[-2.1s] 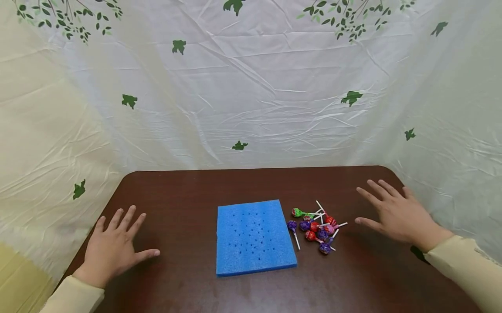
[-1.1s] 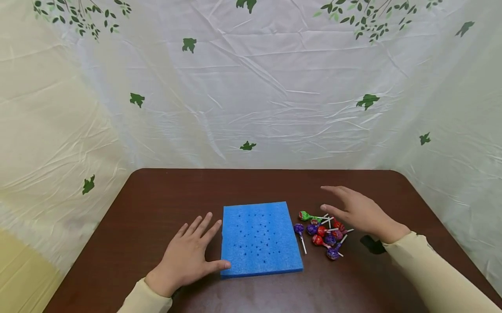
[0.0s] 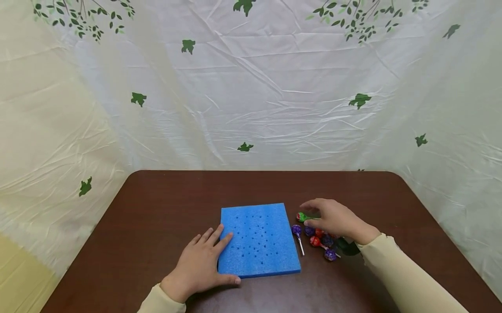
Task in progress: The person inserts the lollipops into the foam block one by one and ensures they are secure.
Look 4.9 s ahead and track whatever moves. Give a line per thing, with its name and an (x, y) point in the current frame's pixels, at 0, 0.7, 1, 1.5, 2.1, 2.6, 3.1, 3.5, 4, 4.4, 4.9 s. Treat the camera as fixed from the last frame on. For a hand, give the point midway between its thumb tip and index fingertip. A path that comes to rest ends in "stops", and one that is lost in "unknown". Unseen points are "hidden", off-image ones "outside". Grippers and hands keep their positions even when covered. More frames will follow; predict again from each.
green-wrapped lollipop: (301, 217) (301, 219) (300, 219) (303, 210) (266, 194) (251, 191) (250, 195) stops
right hand: (311, 214) (307, 219) (306, 219) (308, 211) (273, 191) (257, 191) (258, 193) (257, 196) (258, 199) (258, 196) (280, 196)

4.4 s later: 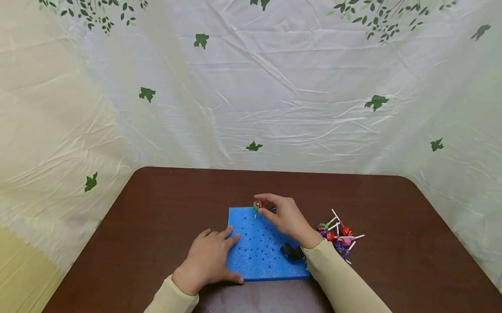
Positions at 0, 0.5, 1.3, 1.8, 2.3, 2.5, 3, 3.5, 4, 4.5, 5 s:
purple-wrapped lollipop: (307, 241) (307, 241) (307, 241) (308, 232) (307, 228) (308, 222) (299, 210) (280, 198) (280, 200) (276, 202) (275, 203)
right hand: (265, 202) (290, 204) (314, 223) (311, 229) (311, 226) (312, 220) (303, 210) (286, 197) (285, 197) (283, 200) (281, 201)

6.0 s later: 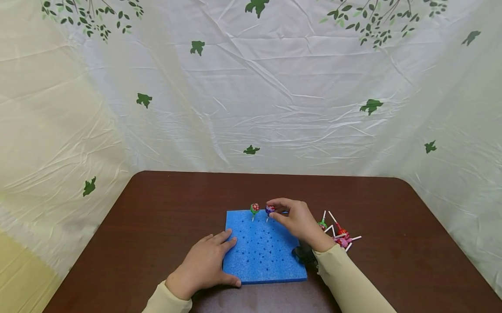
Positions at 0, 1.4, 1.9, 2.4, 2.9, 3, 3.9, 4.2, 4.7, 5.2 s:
purple-wrapped lollipop: hidden hidden (316, 240) (316, 240) (316, 240) (316, 240) (314, 238) (313, 238) (313, 237) (310, 220)
right hand: (276, 209) (283, 205) (305, 213) (320, 225) (320, 232) (320, 233) (317, 234) (317, 234) (318, 234) (314, 220)

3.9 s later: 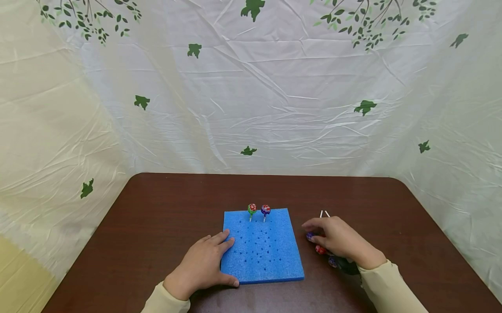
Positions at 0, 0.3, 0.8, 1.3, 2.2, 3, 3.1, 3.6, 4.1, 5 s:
purple-wrapped lollipop: (311, 236) (310, 236) (310, 235) (307, 218) (272, 216) (247, 220) (248, 219) (247, 221) (246, 223) (245, 226)
right hand: (313, 232) (314, 232) (314, 232) (311, 218) (277, 214) (254, 218) (254, 219) (254, 219) (254, 221) (252, 224)

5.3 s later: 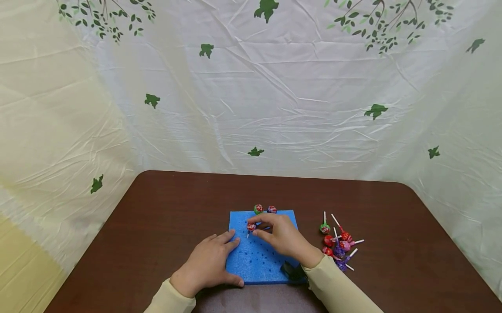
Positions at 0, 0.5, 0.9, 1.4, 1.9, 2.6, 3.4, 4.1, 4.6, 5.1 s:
green-wrapped lollipop: (325, 229) (325, 229) (325, 229) hidden hidden (326, 226) (315, 232) (315, 237) (312, 230) (313, 219)
right hand: (259, 225) (260, 224) (270, 223) (296, 222) (318, 221) (330, 217) (319, 229) (319, 235) (317, 227) (318, 220)

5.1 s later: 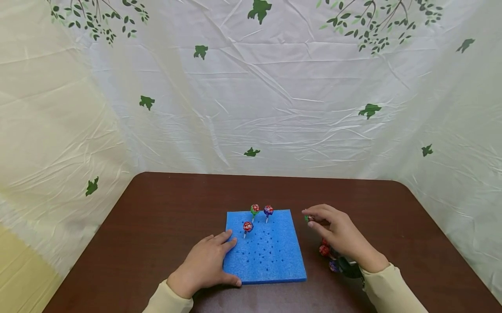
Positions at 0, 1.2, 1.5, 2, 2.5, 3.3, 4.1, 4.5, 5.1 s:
green-wrapped lollipop: (308, 218) (288, 210) (284, 213) (282, 214) (281, 212) stops
right hand: (313, 218) (294, 209) (291, 211) (288, 213) (287, 211) (286, 208) (288, 207) (296, 206) (311, 217)

